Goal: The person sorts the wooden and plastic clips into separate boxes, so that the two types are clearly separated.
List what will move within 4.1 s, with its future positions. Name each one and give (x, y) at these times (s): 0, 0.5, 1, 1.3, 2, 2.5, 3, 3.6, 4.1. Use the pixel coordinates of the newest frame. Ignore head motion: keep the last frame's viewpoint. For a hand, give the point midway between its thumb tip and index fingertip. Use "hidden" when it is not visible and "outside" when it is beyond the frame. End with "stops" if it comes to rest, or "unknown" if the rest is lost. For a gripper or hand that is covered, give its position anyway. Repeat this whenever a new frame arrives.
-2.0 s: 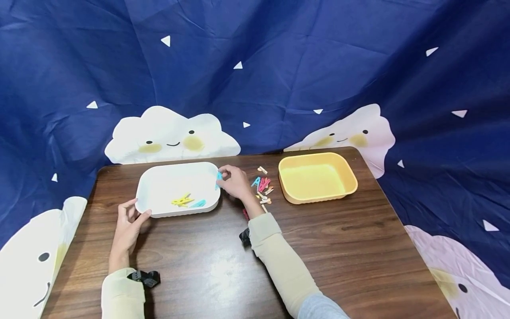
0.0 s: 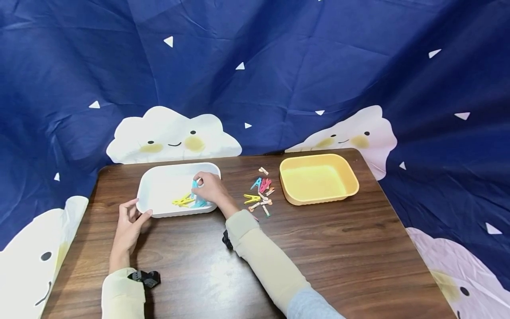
blue plastic clip: (194, 188) (199, 199) stops
right hand: (199, 185) (199, 187) (199, 185) (200, 184) (215, 177) (224, 177) (238, 176) (255, 176) (260, 179)

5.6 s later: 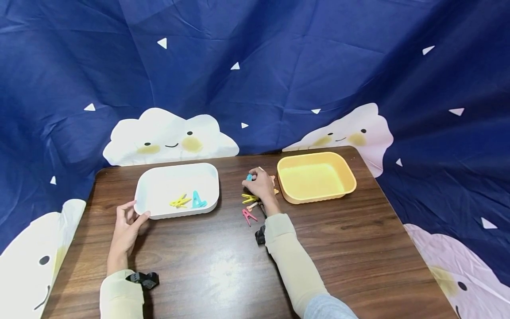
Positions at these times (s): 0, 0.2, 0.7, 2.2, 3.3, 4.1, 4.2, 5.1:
blue plastic clip: (249, 177) (247, 177) (242, 176) (223, 178) (208, 181) (197, 186) (194, 188) (190, 202)
right hand: (253, 177) (251, 177) (245, 176) (228, 176) (212, 180) (200, 187) (198, 187) (202, 184)

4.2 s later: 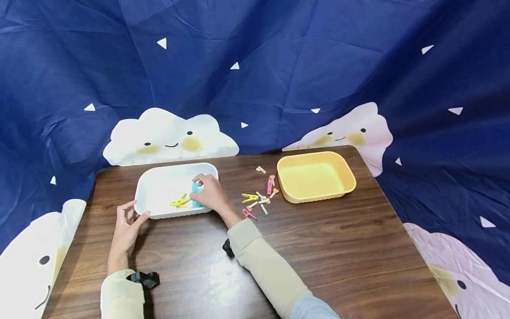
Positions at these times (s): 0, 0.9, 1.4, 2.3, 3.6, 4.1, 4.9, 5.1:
blue plastic clip: (194, 188) (190, 203) stops
yellow plastic clip: (250, 198) (250, 198) (250, 198) (250, 198) (248, 194) (247, 192) (234, 188) (228, 185)
right hand: (198, 187) (202, 184) (216, 181) (242, 184) (251, 195) (251, 192) (238, 188) (231, 186)

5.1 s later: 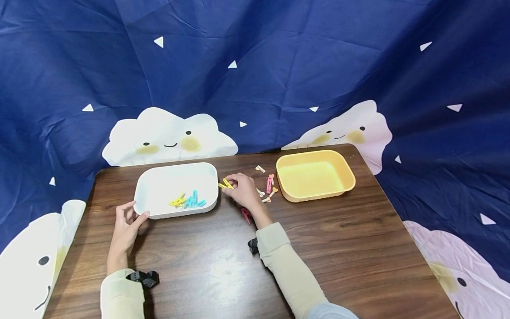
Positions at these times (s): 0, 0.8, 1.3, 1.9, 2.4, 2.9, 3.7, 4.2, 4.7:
yellow plastic clip: (226, 184) (208, 185) (198, 188) (190, 194) (189, 196) (202, 192) stops
right hand: (230, 185) (212, 185) (201, 188) (195, 193) (192, 195) (194, 193) (215, 181) (226, 180) (241, 179)

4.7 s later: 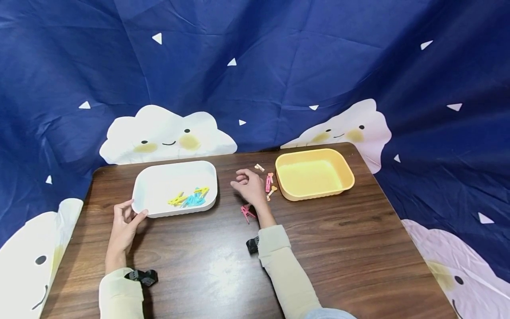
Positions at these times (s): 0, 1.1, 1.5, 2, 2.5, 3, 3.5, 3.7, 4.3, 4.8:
red plastic clip: (269, 183) hidden hidden (259, 181) (258, 180) (257, 179) (253, 177) (249, 177) (239, 176) (226, 178)
right hand: (240, 178) (261, 173) (260, 178) (262, 178) (261, 181) (258, 180) (254, 177) (250, 177) (238, 176) (226, 179)

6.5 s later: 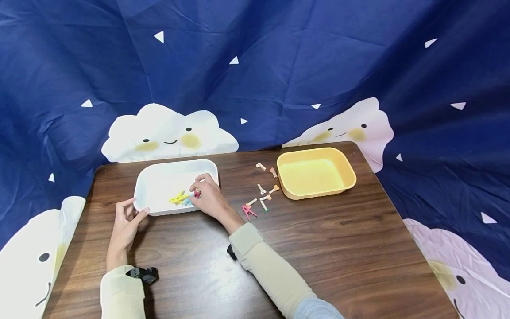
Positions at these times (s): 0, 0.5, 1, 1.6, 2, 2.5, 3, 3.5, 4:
red plastic clip: (249, 212) (249, 212) (249, 212) (249, 212) (249, 212) (249, 212) (247, 210) (247, 206) (247, 199)
right hand: (197, 194) (201, 187) (214, 181) (234, 179) (245, 187) (248, 201) (250, 205) (251, 202) (250, 194)

